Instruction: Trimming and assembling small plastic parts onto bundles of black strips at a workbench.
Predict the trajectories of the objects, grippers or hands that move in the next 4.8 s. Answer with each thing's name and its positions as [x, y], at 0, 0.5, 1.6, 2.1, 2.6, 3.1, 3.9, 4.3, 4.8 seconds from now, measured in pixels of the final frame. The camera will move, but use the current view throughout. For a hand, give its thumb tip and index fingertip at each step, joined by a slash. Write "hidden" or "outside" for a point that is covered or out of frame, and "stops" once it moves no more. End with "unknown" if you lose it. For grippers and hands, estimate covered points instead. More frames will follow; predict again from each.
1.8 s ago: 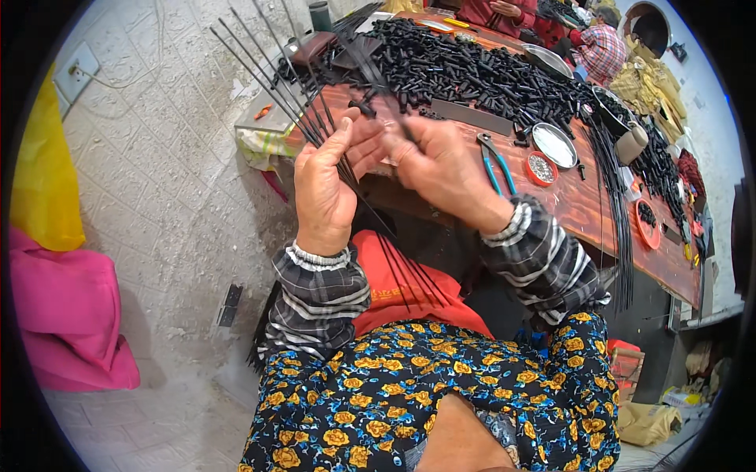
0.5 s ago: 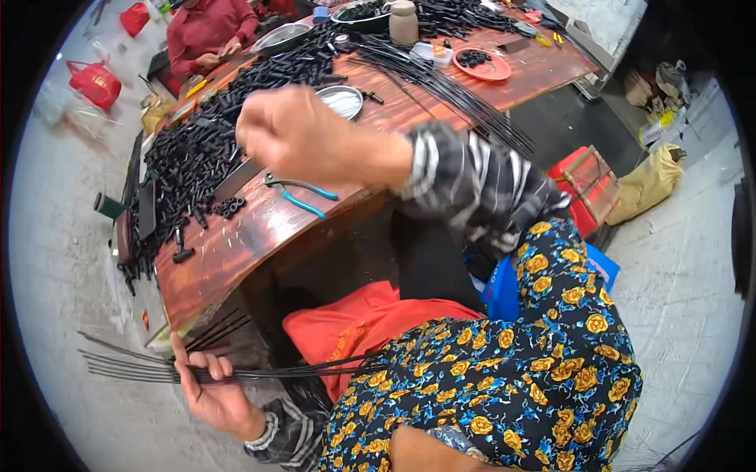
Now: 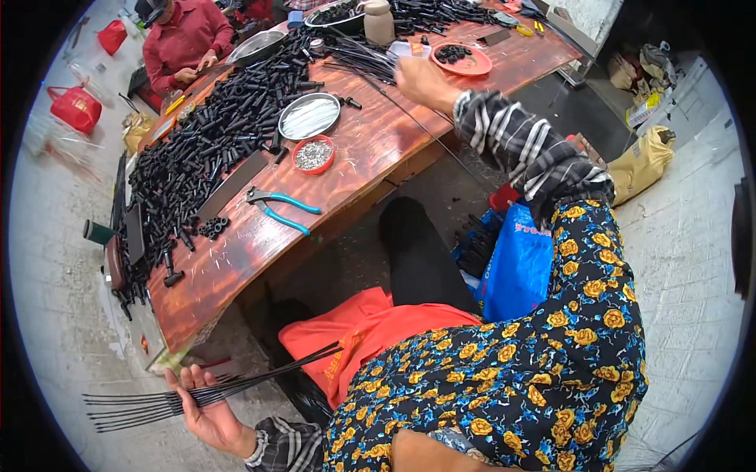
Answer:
bundle of black hinged ribs: [219, 391] [204, 391] [184, 267] [212, 217] [261, 260] [250, 254] [246, 233] [248, 224] [238, 229]
single black rib: [416, 120] [425, 89] hidden hidden hidden hidden hidden hidden hidden
blue-handled pliers: [278, 206] [278, 206] [278, 206] [278, 206] [278, 206] [278, 206] [287, 195] [303, 192] [303, 192]
left hand: [177, 393]/[166, 367] [169, 391]/[156, 360] [135, 226]/[158, 186] [199, 191]/[217, 170] [220, 268]/[219, 251] [176, 216]/[180, 188] [193, 189]/[206, 175] [194, 188]/[207, 174] [203, 183]/[214, 166]
right hand: [393, 70]/[403, 72] [407, 82]/[410, 75] [247, 314]/[252, 317] [262, 266]/[267, 265] [306, 285]/[311, 279] [317, 285]/[320, 282] [307, 214]/[305, 197] [315, 130]/[318, 123] [322, 109]/[322, 110]

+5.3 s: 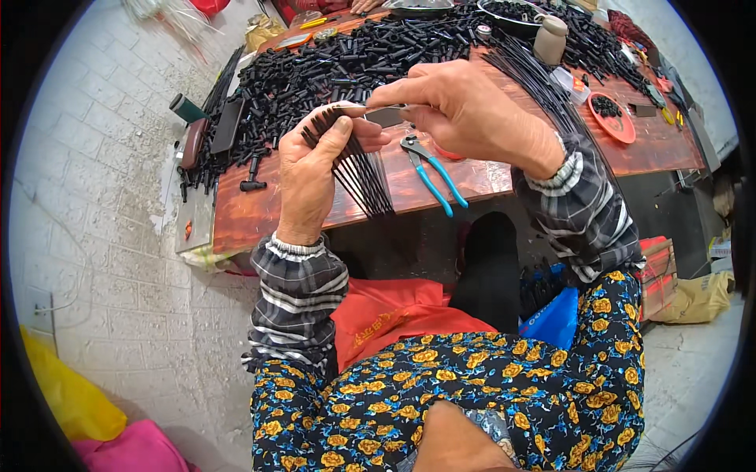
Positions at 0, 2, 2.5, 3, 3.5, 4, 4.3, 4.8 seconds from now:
bundle of black hinged ribs: [366, 189] [370, 184] [372, 183] [370, 185] [367, 178] [365, 232] [362, 277] [375, 224]
thin metal wire: [387, 107] [371, 99] [362, 96] [327, 110] [330, 109] [359, 236] [347, 339] [319, 170]
left hand: [343, 116]/[361, 110] [376, 122]/[384, 113] [386, 117]/[391, 113] [372, 110]/[383, 108] [355, 125]/[367, 100] [386, 160]/[379, 128] [383, 158]/[373, 128] [388, 161]/[373, 132]
right hand: [411, 108]/[385, 97] [393, 94]/[372, 90] [396, 89]/[373, 86] [384, 94]/[362, 53] [353, 203]/[359, 190] [364, 231]/[347, 215] [393, 267]/[377, 233] [464, 102]/[465, 99]

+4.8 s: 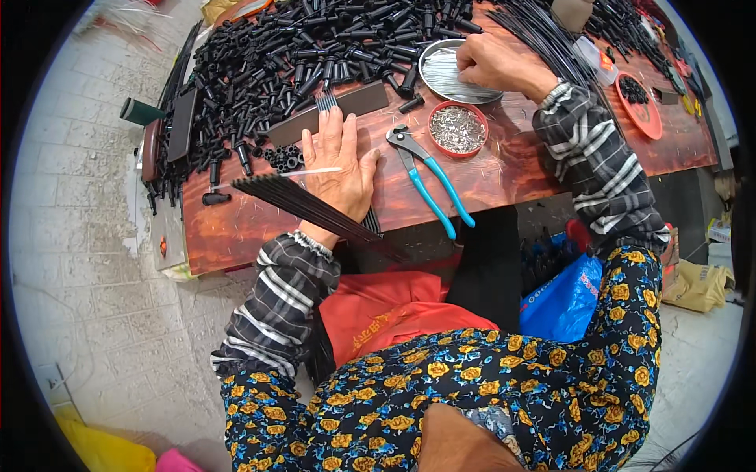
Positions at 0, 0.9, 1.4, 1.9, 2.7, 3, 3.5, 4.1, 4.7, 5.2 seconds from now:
bundle of black hinged ribs: [360, 234] [366, 247] [365, 245] [367, 241] [367, 244] [367, 245] [370, 243] [374, 240] [365, 242] [366, 236]
thin metal wire: [287, 175] [353, 420] [296, 362] [266, 243] [292, 322] [303, 351] [316, 366] [332, 385] [297, 299] [259, 229]
thin metal wire: hidden [452, 70] [348, 92] [343, 93] [342, 94] [341, 94] [340, 92] [347, 90] [323, 76] hidden
right hand: [466, 73]/[468, 69] [461, 67]/[456, 59] [371, 92]/[349, 87] [368, 92]/[341, 92] [359, 89]/[349, 88] [360, 89]/[348, 89] [370, 81]/[350, 91] [372, 86]/[350, 91] [341, 83]/[332, 70] [472, 73]/[471, 67]

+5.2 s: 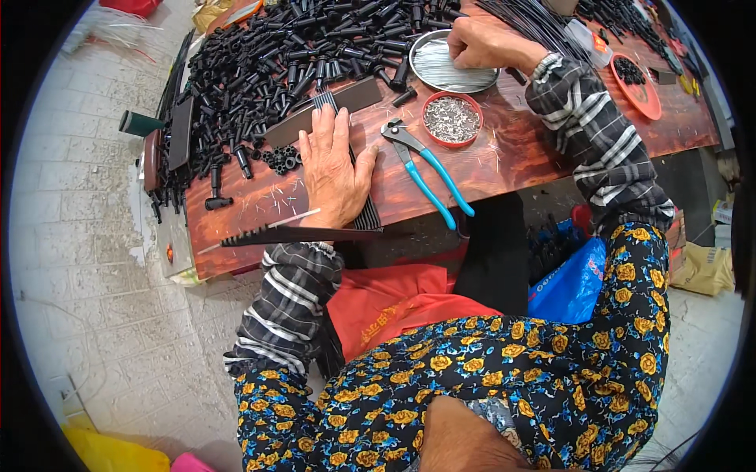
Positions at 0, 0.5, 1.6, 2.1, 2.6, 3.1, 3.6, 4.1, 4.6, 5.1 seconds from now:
thin metal wire: [260, 230] hidden hidden hidden [277, 366] [253, 327] [292, 355] hidden hidden hidden
thin metal wire: hidden [410, 56] [333, 87] [336, 86] [334, 88] [334, 87] [330, 88] [329, 87] [328, 89] [323, 92]
right hand: [463, 62]/[461, 56] [417, 55]/[408, 52] [368, 83]/[339, 87] [367, 85]/[340, 87] [367, 85]/[340, 89] [375, 71]/[340, 82] [366, 72]/[334, 83] [363, 74]/[332, 83] stops

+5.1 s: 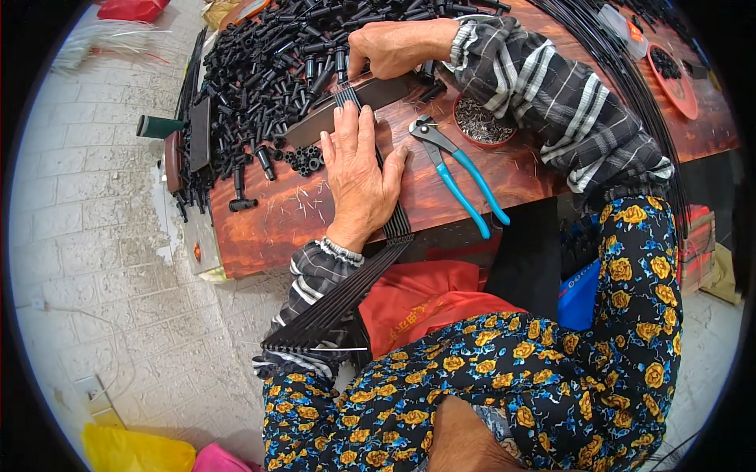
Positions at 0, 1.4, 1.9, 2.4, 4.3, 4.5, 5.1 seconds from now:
bundle of black hinged ribs: hidden [345, 152] [413, 289] [394, 290] [426, 256] [409, 266] [424, 351]
thin metal wire: hidden hidden [409, 332] [432, 336] hidden hidden [382, 288]
thin metal wire: [346, 85] hidden [415, 321] [443, 321] hidden hidden [397, 273]
right hand: [384, 66]/[354, 79] [346, 241]/[348, 194] unknown

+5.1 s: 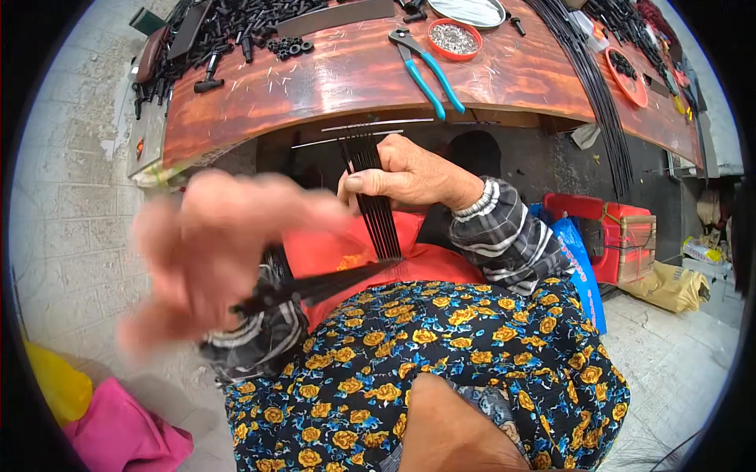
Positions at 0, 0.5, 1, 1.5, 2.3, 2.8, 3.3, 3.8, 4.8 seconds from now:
bundle of black hinged ribs: [378, 224] [396, 250] [396, 249] [396, 247] [396, 249] [397, 248] [396, 245] stops
thin metal wire: [348, 138] [372, 140] [369, 138] [370, 141] [386, 135] [385, 134] [385, 132] stops
thin metal wire: [367, 124] [394, 129] [375, 128] [376, 128] [389, 125] [377, 124] [372, 122] [375, 118] [383, 117]
left hand: [122, 268]/[221, 153] [336, 134]/[344, 126] [305, 128]/[330, 124] [312, 90]/[368, 112] [329, 132]/[340, 125] [335, 134]/[343, 126] [353, 149]/[356, 143] [354, 146]/[358, 140] [331, 122]/[335, 120]

